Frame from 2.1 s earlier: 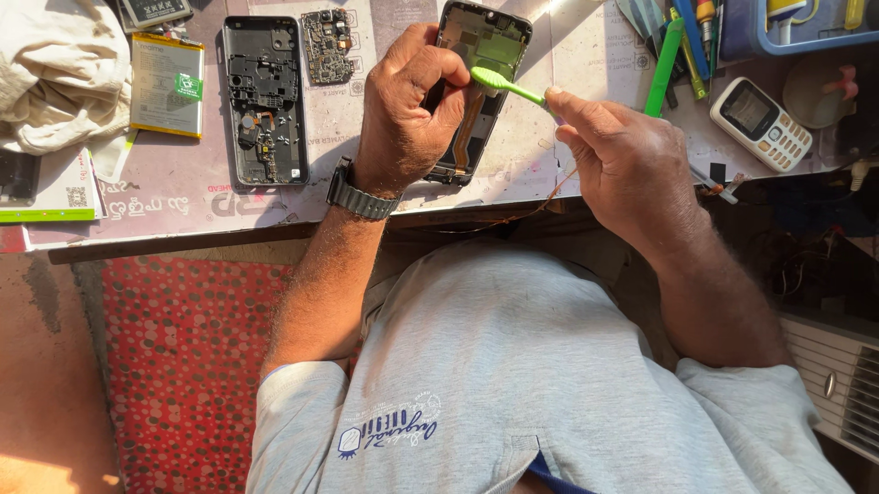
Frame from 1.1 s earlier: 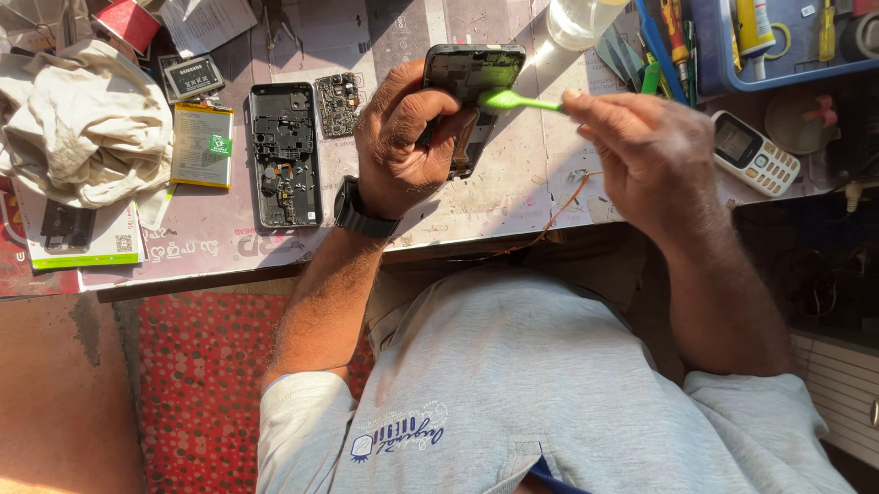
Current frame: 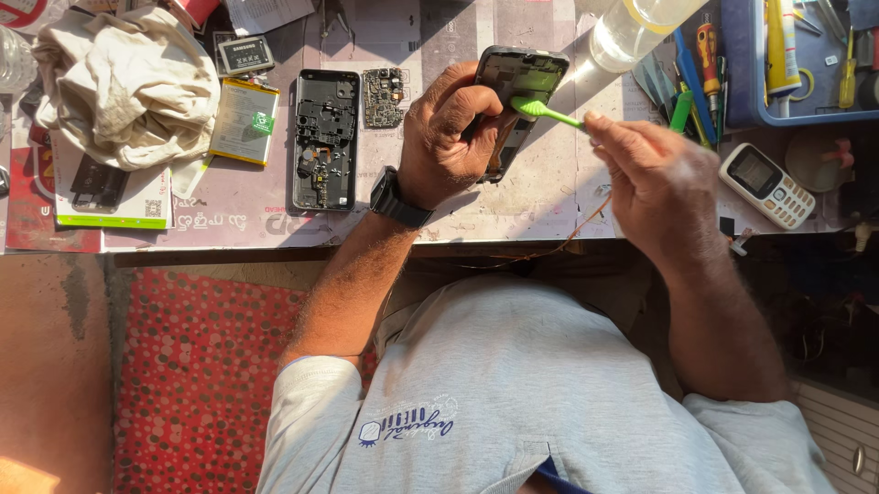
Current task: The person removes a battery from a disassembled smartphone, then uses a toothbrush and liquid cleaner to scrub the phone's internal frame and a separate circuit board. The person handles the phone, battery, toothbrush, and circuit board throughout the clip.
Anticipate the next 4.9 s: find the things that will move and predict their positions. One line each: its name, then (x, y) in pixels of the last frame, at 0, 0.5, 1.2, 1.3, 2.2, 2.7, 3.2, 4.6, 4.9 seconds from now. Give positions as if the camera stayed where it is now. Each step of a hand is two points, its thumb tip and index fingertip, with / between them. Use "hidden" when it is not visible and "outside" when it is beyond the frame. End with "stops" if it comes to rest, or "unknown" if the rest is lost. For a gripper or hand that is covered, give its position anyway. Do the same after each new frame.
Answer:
smartphone frame with orange flex cables: (514, 113) (512, 108) (506, 108) (509, 109) (506, 112) (502, 122) (505, 122) (502, 131) (502, 132)
green and purple toothbrush: (578, 123) (571, 119) (592, 119) (592, 119) (589, 112) (572, 108) (587, 88) (596, 97) (611, 87)
left hand: (501, 114)/(494, 107) (506, 113)/(498, 106) (509, 112)/(492, 105) (508, 111)/(491, 106) (509, 113)/(492, 105) (503, 111)/(488, 99) (488, 113)/(476, 43) stops
right hand: (587, 139)/(584, 119) (586, 139)/(581, 117) (600, 136)/(600, 114) (602, 143)/(600, 119) (594, 131)/(594, 104) (589, 123)/(579, 101) (600, 109)/(598, 84) (610, 117)/(610, 93) (621, 108)/(621, 85)

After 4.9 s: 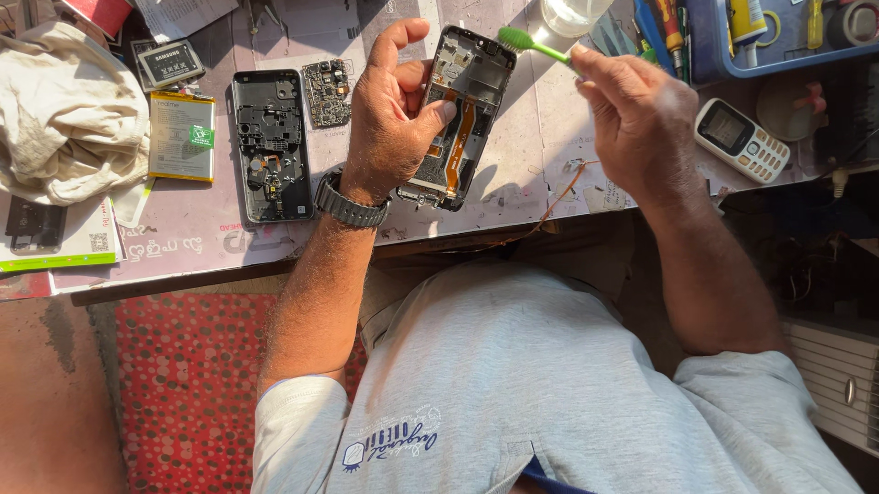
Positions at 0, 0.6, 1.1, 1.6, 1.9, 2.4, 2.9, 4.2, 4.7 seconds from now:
smartphone frame with orange flex cables: (460, 118) (452, 115) (453, 115) (452, 117) (450, 117) (458, 121) (467, 127) (440, 134) (453, 151)
green and purple toothbrush: (566, 59) (554, 61) (552, 62) (518, 54) (498, 67) (536, 93) (527, 107) (557, 133) (666, 47)
left hand: (451, 103)/(424, 23) (444, 97)/(444, 65) (444, 100)/(446, 65) (442, 101)/(448, 64) (444, 100)/(448, 60) (452, 109)/(458, 64) (455, 114)/(466, 74) (431, 80)/(426, 96) (441, 129)/(419, 65)
right hand: (579, 81)/(576, 56) (567, 81)/(563, 59) (562, 73)/(562, 58) (535, 69)/(529, 49) (514, 82)/(509, 58) (548, 108)/(544, 85) (538, 119)/(529, 97) (563, 157)/(562, 123) (644, 88)/(674, 41)

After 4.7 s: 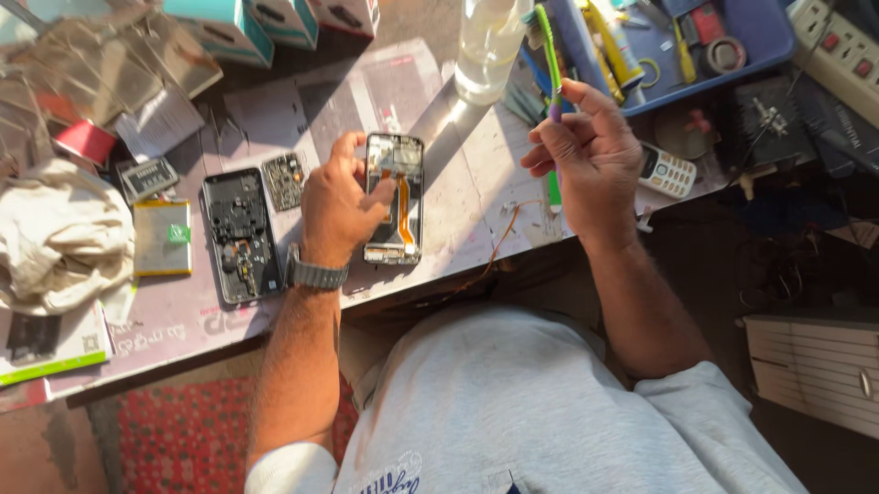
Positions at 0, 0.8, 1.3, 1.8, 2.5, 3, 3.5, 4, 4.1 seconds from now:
smartphone frame with orange flex cables: (394, 198) (446, 242) (446, 242) (446, 242) (420, 222) (442, 176) (462, 188) (446, 179) (445, 179)
green and purple toothbrush: (556, 93) (530, 59) (522, 69) (540, 143) (529, 173) (536, 158) (526, 120) (531, 134) (526, 147)
clear spray bottle: (490, 41) (497, 50) (496, 53) hidden hidden hidden (503, 84) stops
left hand: (392, 181)/(365, 133) outside outside (378, 146)/(400, 101) (414, 194)/(431, 186) (393, 159)/(403, 159) (455, 191)/(462, 159) (441, 167)/(435, 129) (439, 167)/(436, 130)
right hand: (547, 127)/(562, 88) (518, 100)/(531, 52) (510, 107)/(523, 61) (541, 167)/(538, 126) (532, 190)/(529, 166) (538, 180)/(537, 149) (492, 156)/(507, 107) (523, 152)/(517, 119) (522, 163)/(516, 132)

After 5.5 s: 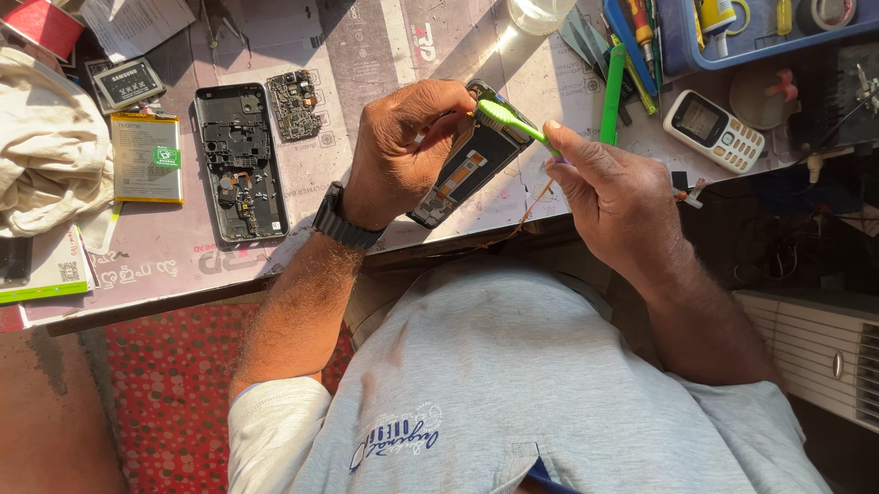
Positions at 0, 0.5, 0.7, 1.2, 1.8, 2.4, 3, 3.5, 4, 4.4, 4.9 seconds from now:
smartphone frame with orange flex cables: (470, 156) (468, 156) (467, 156) (468, 155) (463, 153) (459, 147) (452, 149) (447, 139) (452, 140) (452, 138) (446, 147)
green and purple toothbrush: (541, 137) (532, 144) (534, 145) (534, 146) (528, 140) (526, 133) (515, 125) (509, 122) (516, 122) (565, 121) (542, 126)
left hand: (468, 125)/(473, 106) (461, 124)/(466, 111) (460, 121)/(461, 110) (463, 120)/(454, 114) (460, 118)/(451, 110) (456, 107)/(446, 101) (445, 104)/(437, 95) (444, 98)/(435, 88) (446, 94)/(437, 84) stops
right hand: (547, 169)/(547, 127) (542, 173)/(543, 131) (538, 177)/(539, 135) (539, 176)/(541, 138) (536, 173)/(535, 133) (534, 166)/(535, 126) (529, 161)/(525, 121) (525, 158)/(523, 114) (527, 158)/(526, 113) (570, 155)/(580, 113) (552, 154)/(551, 120)

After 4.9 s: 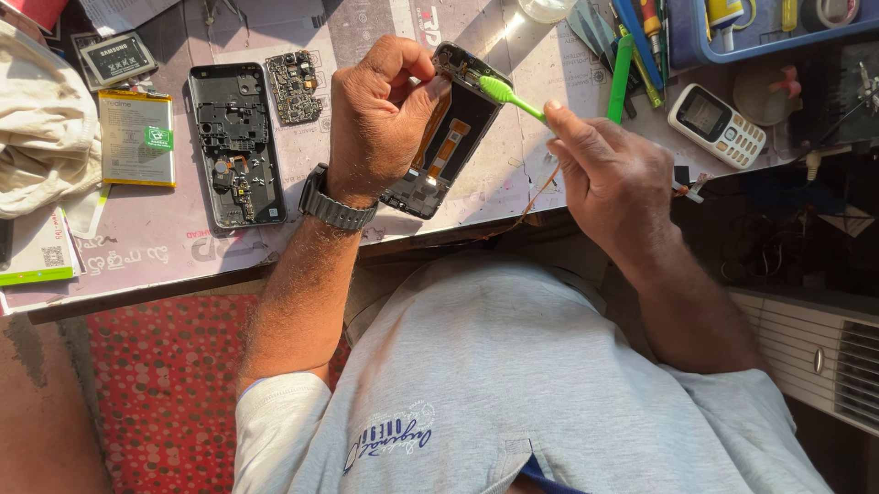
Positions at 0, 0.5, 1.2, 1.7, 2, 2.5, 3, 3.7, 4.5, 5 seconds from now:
smartphone frame with orange flex cables: (446, 133) (449, 139) (442, 151) (469, 156) (444, 116) (445, 110) (451, 106) stops
green and purple toothbrush: (541, 117) (536, 108) (605, 122) (618, 143) (550, 164) (490, 150) (488, 119) (533, 103) (543, 137) (543, 137)
small circuit board: (294, 88) (294, 88) (294, 88) (294, 88) (294, 88) (294, 88) (290, 92) (333, 69) (380, 55) (387, 56)
clear spray bottle: (548, 8) (548, 8) (548, 8) (548, 8) (548, 8) (548, 8) (548, 8) (548, 8) outside outside
left hand: (449, 77)/(436, 74) (457, 95)/(443, 92) (452, 99)/(455, 76) (482, 142)/(507, 112) (472, 183)/(439, 112) (446, 187)/(462, 133) (289, 108)/(284, 42) (338, 104)/outside (398, 83)/outside (424, 73)/outside
right hand: (550, 145)/(551, 110) (546, 136)/(550, 100) (609, 137)/(619, 97) (599, 152)/(610, 118) (547, 184)/(549, 151) (513, 137)/(523, 103) (508, 111)/(510, 81) (525, 101)/(540, 59) outside outside

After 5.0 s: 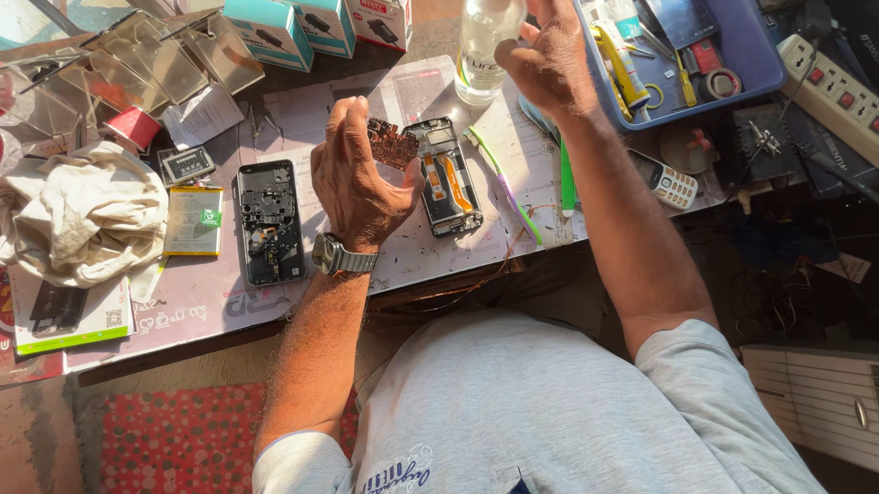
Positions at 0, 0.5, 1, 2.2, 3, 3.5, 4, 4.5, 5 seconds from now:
green and purple toothbrush: (501, 178) (501, 178) (501, 178) (501, 178) (501, 178) (501, 178) (501, 178) (473, 162) (427, 193)
small circuit board: (391, 144) (384, 146) (379, 146) (383, 147) (374, 137) (367, 135) (370, 139) stops
clear spray bottle: (488, 44) (494, 55) (517, 221) (471, 176) (459, 155) (474, 124) (486, 100) stops
left hand: (419, 159)/(360, 101) (409, 154)/(346, 100) (404, 155)/(340, 109) (418, 162)/(338, 108) (336, 134)/(363, 96) (325, 138)/(360, 103) (337, 146)/(373, 112) (340, 148)/(370, 111) (348, 161)/(378, 114)
right hand: (492, 55)/outside (479, 65)/outside (540, 216)/(481, 108) (446, 192)/(438, 119) (434, 166)/(434, 90) unknown

